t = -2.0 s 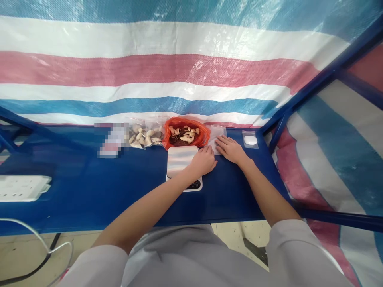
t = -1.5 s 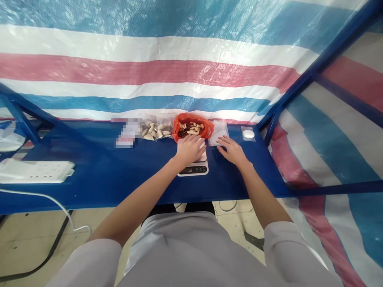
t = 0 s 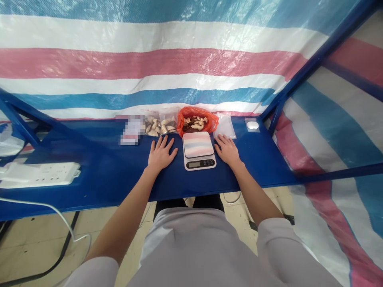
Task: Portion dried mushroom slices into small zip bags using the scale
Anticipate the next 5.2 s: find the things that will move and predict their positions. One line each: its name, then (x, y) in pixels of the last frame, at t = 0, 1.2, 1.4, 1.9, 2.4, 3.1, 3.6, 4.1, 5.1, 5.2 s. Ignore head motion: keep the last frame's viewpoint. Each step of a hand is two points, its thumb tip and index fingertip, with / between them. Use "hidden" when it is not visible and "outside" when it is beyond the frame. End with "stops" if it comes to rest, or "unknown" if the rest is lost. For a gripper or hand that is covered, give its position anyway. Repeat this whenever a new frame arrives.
small clear zip bag for mushroom slices: (168, 124) (168, 124) (168, 124) (167, 120) (165, 119) (186, 133) (189, 140) (184, 141) (189, 143) (189, 143)
right hand: (216, 145)/(214, 138) (217, 136)/(215, 132) (216, 137)/(215, 132) (216, 136)/(215, 132) (218, 135)/(216, 132) (204, 129)/(201, 121) (199, 131)/(198, 127) (192, 133)/(192, 131) (191, 128)/(192, 127) (191, 130)/(192, 130)

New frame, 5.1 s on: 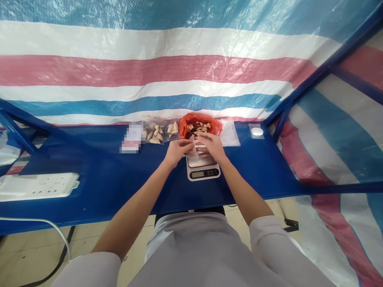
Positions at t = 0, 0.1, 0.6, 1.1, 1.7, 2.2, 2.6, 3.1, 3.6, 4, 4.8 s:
left hand: (198, 145)/(194, 144) (198, 145)/(194, 144) (198, 145)/(195, 146) (198, 145)/(196, 145) (197, 147)/(195, 148) (194, 147)/(193, 150) (190, 146)/(189, 148) (195, 146)/(194, 150) (195, 147)/(193, 151) (194, 145)/(191, 148) (196, 143)/(193, 145)
right hand: (196, 137)/(196, 136) (195, 138)/(196, 138) (195, 141)/(195, 143) (194, 142)/(194, 144) (194, 144)/(194, 145) (195, 144)/(194, 146) (199, 142)/(197, 144) (195, 141)/(193, 143) (193, 143)/(193, 146) (196, 143)/(197, 147) (194, 145)/(192, 147)

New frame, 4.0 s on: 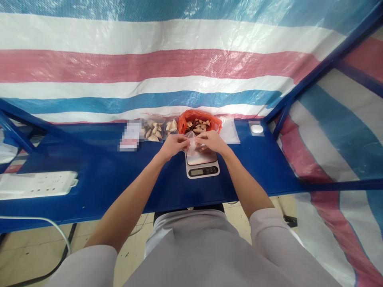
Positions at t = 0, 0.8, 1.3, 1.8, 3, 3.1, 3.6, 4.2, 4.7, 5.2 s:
small clear zip bag for mushroom slices: (191, 146) (190, 147) (191, 147) (189, 144) (189, 143) (189, 144) (187, 142) (188, 137) (180, 139) (177, 138)
left hand: (192, 143)/(190, 146) (195, 140)/(192, 143) (195, 140)/(191, 142) (195, 147)/(191, 152) (190, 144)/(187, 146) (188, 144)/(185, 146) (183, 138)/(178, 141) (193, 145)/(191, 122) (188, 131)/(188, 133) (181, 128)/(178, 133)
right hand: (194, 140)/(196, 144) (193, 143)/(191, 145) (192, 142)/(191, 143) (191, 138)/(190, 140) (193, 140)/(193, 143) (194, 140)/(194, 142) (195, 140)/(196, 141) (194, 133)/(194, 135) (192, 131)/(190, 134) (187, 130)/(187, 137)

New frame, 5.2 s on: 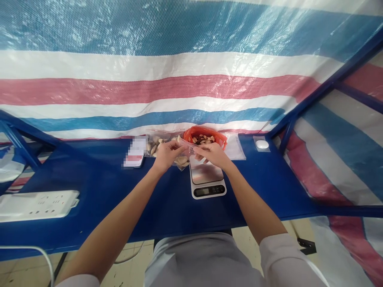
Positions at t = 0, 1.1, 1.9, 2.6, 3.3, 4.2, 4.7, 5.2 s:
small clear zip bag for mushroom slices: (184, 155) (187, 168) (187, 169) (186, 169) (185, 170) (186, 165) (190, 153) (198, 148)
left hand: (188, 146)/(185, 151) (193, 153)/(191, 153) (198, 158)/(195, 160) (198, 157)/(193, 158) (197, 160)/(193, 161) (182, 158)/(179, 160) (191, 163)/(192, 142) (193, 157)/(190, 149)
right hand: (194, 148)/(194, 154) (193, 154)/(191, 156) (197, 159)/(196, 162) (196, 159)/(195, 163) (195, 161)/(195, 165) (203, 155)/(204, 160) (198, 147)/(197, 152) (211, 139)/(208, 145)

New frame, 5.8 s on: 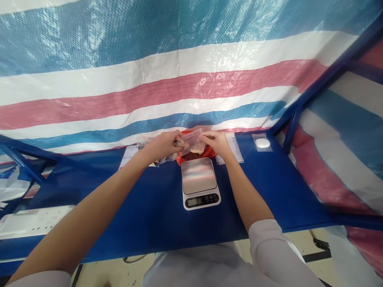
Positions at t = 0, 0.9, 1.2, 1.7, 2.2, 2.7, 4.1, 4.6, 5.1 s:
small clear zip bag for mushroom slices: (191, 143) (190, 134) (191, 136) (189, 133) (190, 133) (185, 134) (180, 129) (182, 128) (188, 128)
left hand: (185, 148)/(184, 143) (181, 134)/(184, 131) (185, 135)/(188, 128) (187, 132)/(184, 121) (184, 124)/(182, 128) (180, 131)/(177, 132) (170, 126)/(171, 129) (172, 125)/(173, 129) (178, 127)/(178, 131)

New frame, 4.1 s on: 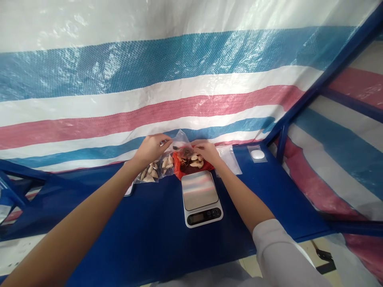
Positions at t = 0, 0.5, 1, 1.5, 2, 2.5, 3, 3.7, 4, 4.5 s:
small clear zip bag for mushroom slices: (181, 144) (183, 143) (189, 143) (186, 142) (184, 145) (193, 143) (190, 143) (185, 143) stops
left hand: (172, 142)/(173, 144) (174, 142)/(175, 145) (180, 143)/(180, 147) (178, 138)/(178, 142) (177, 145)/(176, 148) (183, 142)/(183, 145) (180, 141)/(181, 144) (178, 142)/(179, 146) (177, 143)/(176, 145) (174, 140)/(175, 144)
right hand: (194, 148)/(192, 153) (196, 147)/(193, 149) (201, 147)/(199, 151) (197, 146)/(195, 145) (196, 151)/(194, 151) (204, 146)/(202, 143) (201, 148)/(200, 148) (197, 148)/(196, 148) (198, 147)/(199, 146) (196, 150)/(197, 149)

